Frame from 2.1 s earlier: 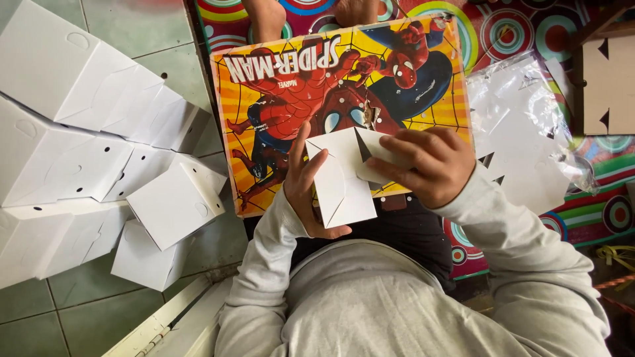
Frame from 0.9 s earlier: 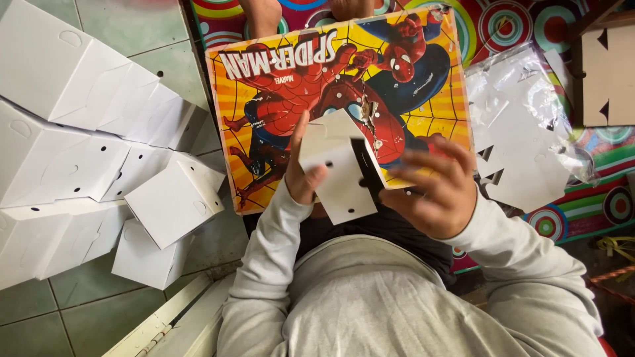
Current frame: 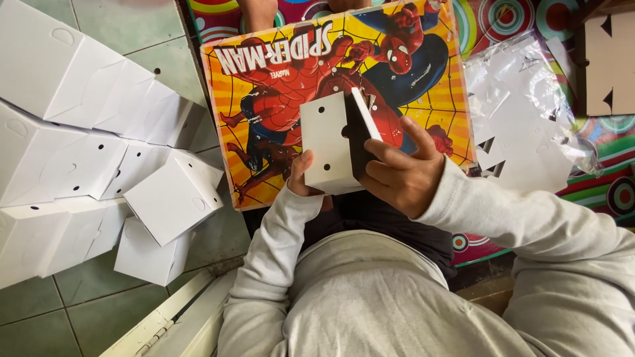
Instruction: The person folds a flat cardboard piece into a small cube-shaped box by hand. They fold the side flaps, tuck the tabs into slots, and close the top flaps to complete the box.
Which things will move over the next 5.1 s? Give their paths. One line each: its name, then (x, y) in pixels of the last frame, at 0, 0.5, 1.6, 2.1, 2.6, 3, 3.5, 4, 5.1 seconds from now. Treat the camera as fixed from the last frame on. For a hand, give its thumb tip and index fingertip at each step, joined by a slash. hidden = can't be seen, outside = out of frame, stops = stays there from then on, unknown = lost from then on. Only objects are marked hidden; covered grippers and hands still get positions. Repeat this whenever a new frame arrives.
white cardboard box: (339, 141) (345, 138) (348, 133) (355, 128) (361, 122) (356, 126) (359, 159) (364, 165) (363, 170)
left hand: (311, 156)/(327, 136) (306, 139)/(339, 124) (307, 130)/(334, 117) (310, 129)/(341, 122) (321, 126)/(351, 121) (317, 141)/(343, 123) (363, 206)/(330, 142) (370, 214)/(342, 166) (366, 214)/(337, 167)
right hand: (361, 169)/(371, 177) (382, 157)/(377, 166) (385, 173)/(390, 169) (364, 153)/(402, 142) (361, 157)/(389, 149) (378, 162)/(375, 150) (421, 190)/(428, 147) (383, 168)/(359, 161) (383, 180)/(366, 169)

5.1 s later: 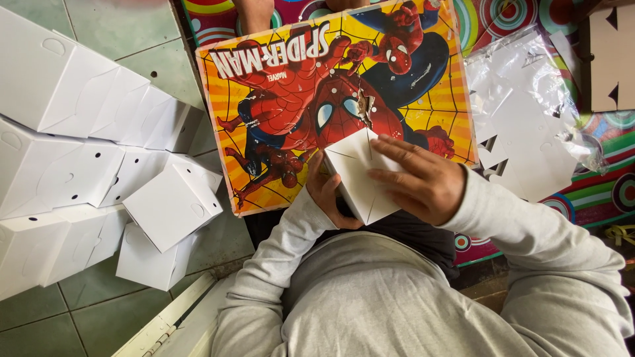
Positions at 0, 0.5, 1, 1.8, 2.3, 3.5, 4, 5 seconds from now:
white cardboard box: (364, 177) (362, 172) (322, 142) (328, 153) (341, 169) (339, 171) (338, 170) (333, 167)
left hand: (367, 220)/(337, 174) (373, 221)/(340, 173) (314, 175)/(316, 141) (308, 173)/(316, 140) (339, 187)/(293, 140) (342, 186)/(305, 139) (344, 195)/(303, 134) (339, 191)/(287, 141)
right hand: (384, 187)/(367, 177) (377, 226)/(376, 144) (400, 201)/(392, 134) (390, 202)/(377, 153) (355, 181)/(355, 123) (348, 188)/(343, 134) (342, 184)/(342, 128) (335, 223)/(335, 167)

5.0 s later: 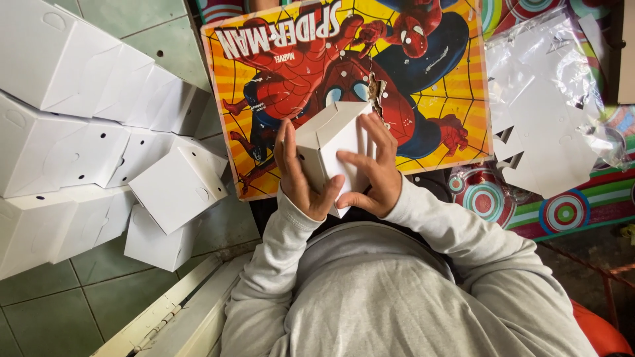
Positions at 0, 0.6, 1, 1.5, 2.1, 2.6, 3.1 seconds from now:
white cardboard box: (335, 154) (351, 168) (352, 141) (327, 126) (331, 113) (294, 135) (90, 290)
left hand: (340, 178)/(288, 125) (326, 205)/(316, 164) (338, 174)/(304, 126) (312, 154)/(290, 130) (296, 135)/(337, 144) (293, 172)/(241, 150) (127, 313)/(125, 318)
right hand: (336, 211)/(338, 154) (416, 174)/(393, 145) (406, 119)/(398, 74) (376, 134)/(368, 89) (377, 135)/(364, 93) (366, 170)/(351, 102) (350, 166)/(328, 142)

